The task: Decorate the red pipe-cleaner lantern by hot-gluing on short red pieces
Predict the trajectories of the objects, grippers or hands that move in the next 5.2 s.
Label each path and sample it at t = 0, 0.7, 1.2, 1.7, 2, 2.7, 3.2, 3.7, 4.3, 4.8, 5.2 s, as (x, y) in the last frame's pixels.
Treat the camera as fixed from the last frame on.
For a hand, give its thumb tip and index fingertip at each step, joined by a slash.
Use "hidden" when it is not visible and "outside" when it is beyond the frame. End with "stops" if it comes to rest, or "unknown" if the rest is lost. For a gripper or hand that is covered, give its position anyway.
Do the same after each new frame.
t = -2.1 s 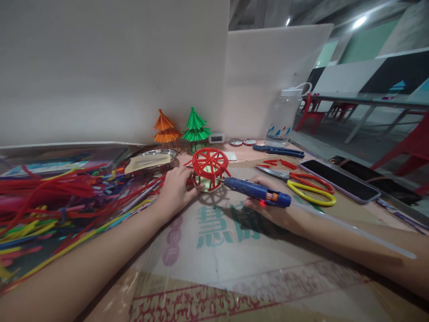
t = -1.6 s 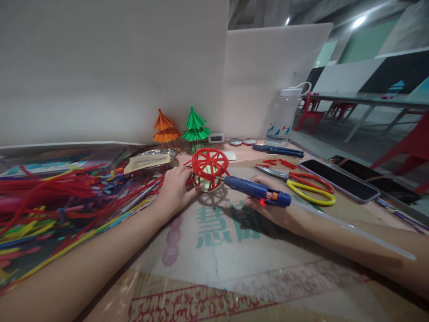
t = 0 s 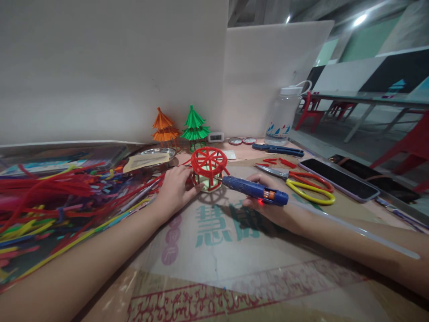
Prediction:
blue hot glue gun: (255, 190) (257, 190) (258, 190) (257, 189) (256, 190) (262, 150) (233, 144) stops
short red pipe-cleaner piece: hidden hidden hidden hidden hidden hidden hidden (184, 154) (216, 193) (225, 179) (222, 182)
left hand: (202, 184)/(196, 178) (202, 184)/(195, 178) (203, 185)/(196, 177) (203, 185)/(196, 177) (202, 185)/(196, 176) (204, 188)/(199, 186) (190, 180)/(199, 177) (187, 156)/(180, 153) (210, 192)/(212, 195) (205, 183)/(195, 165) (205, 190)/(205, 174)
right hand: (237, 201)/(246, 190) (239, 202)/(247, 190) (240, 202)/(247, 191) (241, 200)/(247, 190) (240, 200)/(247, 192) (249, 153)/(250, 162) (230, 151)/(236, 152) (253, 153)/(254, 152) (226, 195)/(222, 198) (223, 181)/(227, 190) (221, 190)/(225, 200)

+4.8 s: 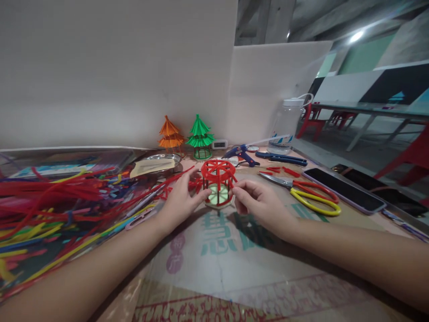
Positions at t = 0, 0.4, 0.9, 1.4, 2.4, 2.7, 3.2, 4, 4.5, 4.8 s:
left hand: (210, 190)/(200, 172) (210, 197)/(210, 181) (209, 198)/(207, 191) (209, 199)/(208, 188) (209, 199)/(211, 187) stops
right hand: (230, 189)/(233, 199) (227, 198)/(231, 208) (230, 191)/(233, 202) (229, 193)/(234, 205) (224, 195)/(229, 209) (223, 194)/(230, 209) (227, 200)/(230, 194) (229, 198)/(226, 183) (228, 198)/(226, 184) (229, 201)/(226, 187)

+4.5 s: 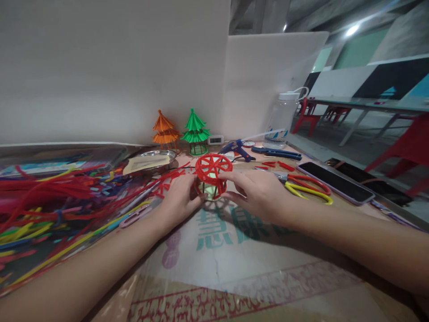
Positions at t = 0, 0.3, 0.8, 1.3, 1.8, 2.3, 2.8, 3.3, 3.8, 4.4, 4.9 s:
left hand: (205, 193)/(206, 181) (205, 194)/(206, 180) (205, 193)/(205, 181) (205, 194)/(204, 182) (205, 194)/(204, 182) (204, 194)/(205, 182) (205, 194)/(204, 183) (205, 194)/(205, 183) (206, 194)/(204, 183) (205, 193)/(204, 190) (204, 192)/(205, 183)
right hand: (223, 193)/(222, 179) (224, 195)/(221, 181) (227, 192)/(227, 190) (228, 191)/(229, 191) (230, 203)/(238, 212) (224, 193)/(221, 173) (226, 187)/(222, 175) (224, 190)/(220, 177) (229, 192)/(222, 183) (238, 161)/(246, 167) (232, 178)/(227, 178)

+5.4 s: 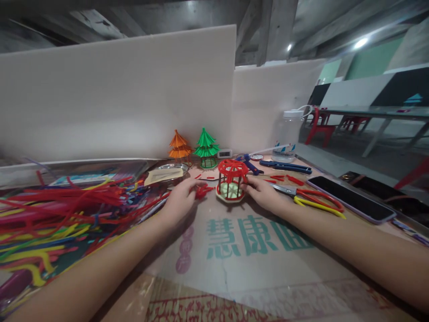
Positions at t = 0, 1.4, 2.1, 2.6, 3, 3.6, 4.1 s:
red pipe-cleaner lantern: (231, 182) (226, 189) (226, 189) (226, 191) (225, 191) (223, 191) (218, 185)
blue hot glue gun: (245, 161) (245, 161) (245, 161) (245, 161) (243, 161) (246, 162) (279, 188)
left hand: (196, 189)/(206, 184) (202, 190)/(199, 180) (211, 200)/(213, 193) (220, 208)/(215, 199) (213, 205)/(212, 200) (211, 205)/(212, 198) (208, 199)/(206, 193)

